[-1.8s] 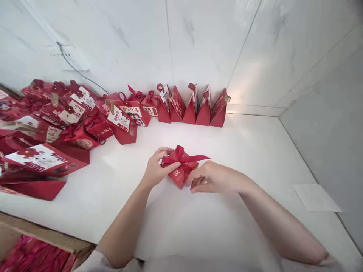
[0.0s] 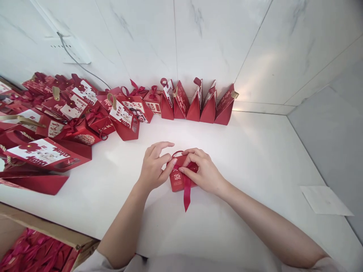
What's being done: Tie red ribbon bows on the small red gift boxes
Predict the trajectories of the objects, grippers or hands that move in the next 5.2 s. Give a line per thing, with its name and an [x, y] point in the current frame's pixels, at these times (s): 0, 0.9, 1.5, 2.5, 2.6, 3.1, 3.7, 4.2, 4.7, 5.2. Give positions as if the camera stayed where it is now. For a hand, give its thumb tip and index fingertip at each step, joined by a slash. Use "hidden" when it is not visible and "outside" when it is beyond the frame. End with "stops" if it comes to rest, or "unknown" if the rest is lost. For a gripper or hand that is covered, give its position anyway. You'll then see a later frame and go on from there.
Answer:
left hand: [173, 160]/[170, 166] [170, 155]/[168, 166] [186, 167]/[185, 168] [186, 170]/[186, 171] [187, 171]/[187, 172] [188, 175]/[188, 172] [178, 165]/[173, 171] [177, 162]/[172, 170] [171, 153]/[168, 151] [181, 195]/[189, 206]
right hand: [181, 167]/[184, 169] [192, 156]/[190, 147] [196, 166]/[197, 165] [193, 161]/[197, 164] [194, 161]/[199, 165] [194, 160]/[190, 151] [204, 179]/[216, 184] [207, 175]/[219, 182] [216, 158]/[217, 162] [194, 159]/[195, 159]

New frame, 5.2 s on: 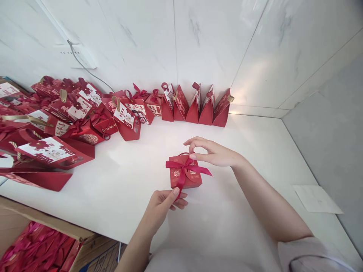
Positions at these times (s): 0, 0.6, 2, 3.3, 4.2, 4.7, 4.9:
left hand: [179, 190]/[187, 201] [170, 173]/[176, 188] [163, 172]/[167, 183] [164, 177]/[171, 193] [188, 162]/[186, 164] [186, 165]/[185, 166] [186, 165]/[185, 167]
right hand: [192, 157]/[193, 157] [193, 156]/[195, 167] [195, 161]/[200, 168] [196, 151]/[188, 158] [196, 159]/[200, 163] stops

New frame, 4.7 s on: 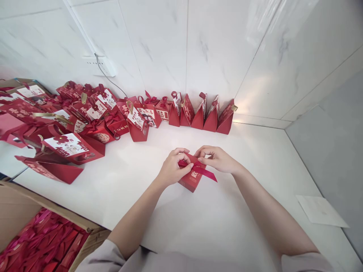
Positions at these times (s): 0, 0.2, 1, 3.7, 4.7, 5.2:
small red gift box with ribbon bow: [191, 173] [191, 173] [186, 170] [188, 148] [179, 138] [169, 142]
left hand: [191, 165]/[190, 166] [191, 165]/[190, 167] [175, 155]/[178, 152] [176, 144]/[185, 145] [165, 142]/[179, 139] [164, 142]/[176, 138]
right hand: [199, 160]/[203, 165] [200, 161]/[205, 165] [206, 152]/[203, 150] [197, 157]/[202, 144] [185, 174]/[190, 155] [189, 169]/[193, 153]

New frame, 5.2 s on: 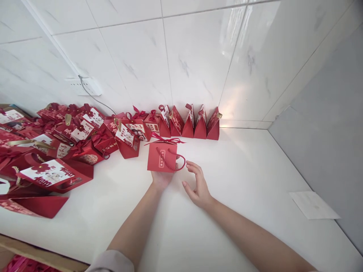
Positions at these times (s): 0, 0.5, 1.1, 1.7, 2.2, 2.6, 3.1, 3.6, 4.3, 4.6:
small red gift box with ribbon bow: [162, 156] [173, 157] [186, 157] [188, 156] [189, 155] [188, 153] [188, 153] [191, 153] [184, 157] [183, 155]
right hand: [185, 182]/[187, 166] [187, 182]/[193, 161] [202, 158]/[196, 151] unknown

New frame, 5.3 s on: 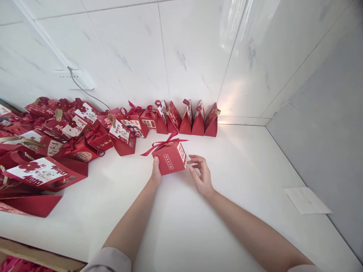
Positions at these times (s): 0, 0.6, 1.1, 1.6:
small red gift box with ribbon bow: [170, 157] [163, 152] [158, 149] [161, 151]
right hand: [191, 167]/[192, 160] [176, 193]/[171, 184] unknown

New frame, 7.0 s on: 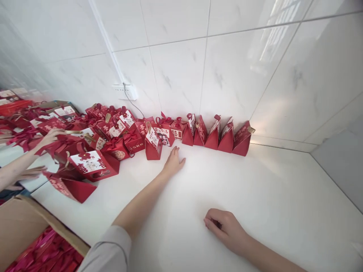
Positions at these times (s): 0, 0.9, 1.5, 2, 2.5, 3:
small red gift box with ribbon bow: [178, 130] [178, 130] [176, 130] [176, 127] [188, 145] [211, 194]
red triangular gift box with white floral panel: [153, 144] [154, 141] [144, 147] stops
left hand: [183, 158]/[180, 147] [180, 138]/[177, 126] [180, 133]/[173, 125] [183, 132]/[168, 122] [182, 151]/[173, 128] [185, 176]/[187, 169]
right hand: [208, 219]/[214, 230] [210, 219]/[215, 228] [210, 220]/[213, 228] [211, 219]/[212, 227] [211, 218]/[214, 228] [240, 196]/[238, 200]

